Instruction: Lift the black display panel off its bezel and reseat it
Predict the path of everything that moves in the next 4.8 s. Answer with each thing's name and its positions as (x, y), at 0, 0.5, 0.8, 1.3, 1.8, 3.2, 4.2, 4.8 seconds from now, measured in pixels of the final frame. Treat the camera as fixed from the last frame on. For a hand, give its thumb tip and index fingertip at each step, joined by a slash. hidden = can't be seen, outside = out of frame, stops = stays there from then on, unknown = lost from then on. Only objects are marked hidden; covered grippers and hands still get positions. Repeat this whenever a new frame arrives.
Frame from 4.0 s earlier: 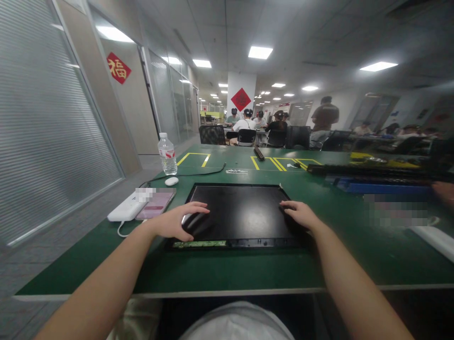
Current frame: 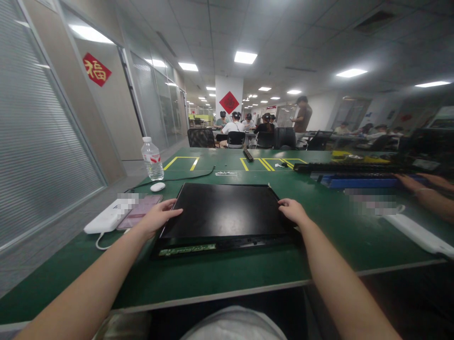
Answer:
black display panel: (228, 210) (226, 208) (227, 206) (229, 203) (229, 202) (268, 188) (298, 195) (296, 192)
left hand: (187, 212)/(183, 203) (186, 208)/(183, 200) (183, 203)/(184, 192) (182, 205)/(185, 185) (182, 205)/(185, 184) (188, 212)/(187, 200) (188, 222)/(192, 214) (188, 222)/(193, 214)
right hand: (280, 208)/(277, 204) (280, 208)/(277, 204) (280, 206)/(279, 199) (281, 200)/(279, 201) (280, 199)/(279, 203) (301, 189)/(300, 190) (317, 196)/(326, 194) (314, 200)/(318, 197)

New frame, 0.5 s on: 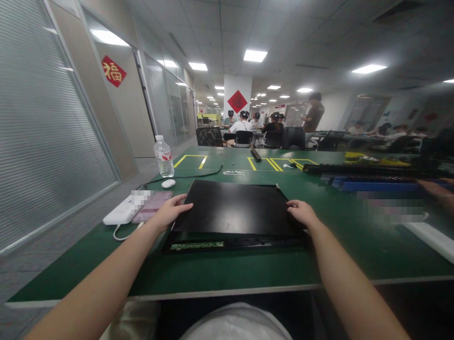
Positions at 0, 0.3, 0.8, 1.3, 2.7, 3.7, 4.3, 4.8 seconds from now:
black display panel: (235, 207) (236, 205) (238, 202) (239, 200) (278, 188) (309, 196) (307, 193) (305, 193)
left hand: (196, 205)/(193, 197) (194, 200)/(194, 189) (193, 202)/(195, 183) (192, 201)/(195, 181) (198, 209)/(196, 197) (197, 218)/(201, 211) stops
right hand: (289, 209)/(286, 205) (289, 207)/(288, 200) (289, 200)/(288, 202) (289, 199)/(288, 204) (312, 191)/(310, 192) (329, 198)/(338, 197) (325, 203)/(330, 200) (320, 201)/(325, 198)

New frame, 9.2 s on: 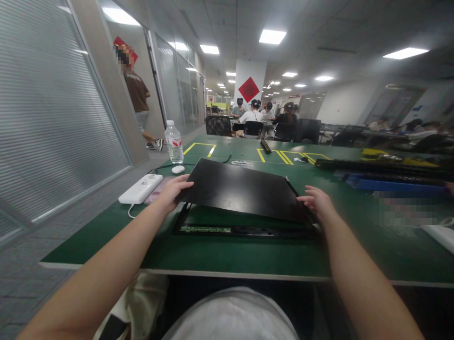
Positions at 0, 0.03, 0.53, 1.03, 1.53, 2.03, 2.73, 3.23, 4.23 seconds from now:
black display panel: (241, 189) (241, 189) (244, 193) (244, 196) stops
left hand: (196, 186)/(197, 177) (197, 186)/(197, 178) (201, 192)/(198, 184) (202, 194)/(199, 186) (202, 196)/(198, 188) (201, 197)/(198, 190) (203, 196)/(200, 189) (201, 197)/(201, 188) (203, 196)/(202, 186)
right hand: (305, 193)/(303, 188) (305, 193)/(304, 188) (307, 192)/(306, 190) (305, 193)/(304, 191) (303, 195)/(304, 192) (303, 198)/(302, 193) (304, 199)/(301, 197) stops

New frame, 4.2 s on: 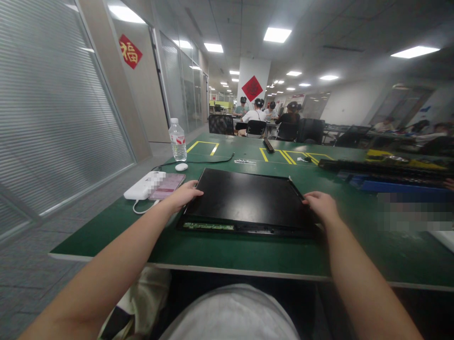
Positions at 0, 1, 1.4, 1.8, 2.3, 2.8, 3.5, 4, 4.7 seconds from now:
left hand: (206, 193)/(206, 183) (208, 189)/(205, 182) (208, 194)/(207, 189) (205, 196)/(204, 193) stops

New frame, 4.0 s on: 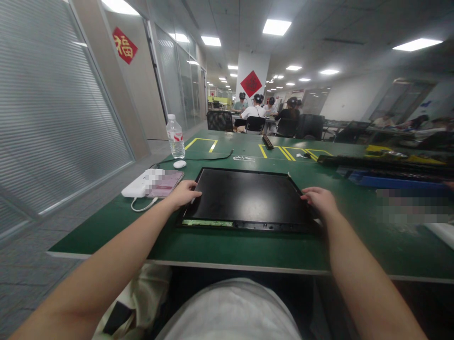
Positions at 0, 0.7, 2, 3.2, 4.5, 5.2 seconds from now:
left hand: (203, 194)/(202, 191) (203, 194)/(201, 192) (203, 217)/(215, 193) (200, 216)/(217, 193) (195, 193)/(201, 187) (193, 194)/(201, 188)

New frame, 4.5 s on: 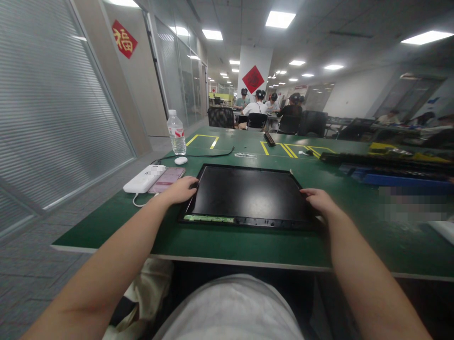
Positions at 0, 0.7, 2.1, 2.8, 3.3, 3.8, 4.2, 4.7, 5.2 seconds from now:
black display panel: (247, 192) (247, 192) (246, 189) (246, 189) (247, 187) (247, 185) (249, 181) (257, 175) (306, 166)
left hand: (196, 189)/(202, 183) (195, 190)/(202, 185) (198, 184)/(204, 171) (203, 185)/(205, 176) (204, 182)/(204, 171) (204, 178)/(207, 166) (201, 172)/(203, 159) (196, 166)/(201, 159) (205, 188)/(206, 179)
right hand: (307, 200)/(298, 192) (305, 199)/(298, 192) (306, 200)/(298, 193) (306, 200)/(299, 193) (303, 198)/(298, 193) (301, 193)/(301, 186) (302, 186)/(301, 188) (317, 177)/(311, 177) (341, 180)/(343, 178)

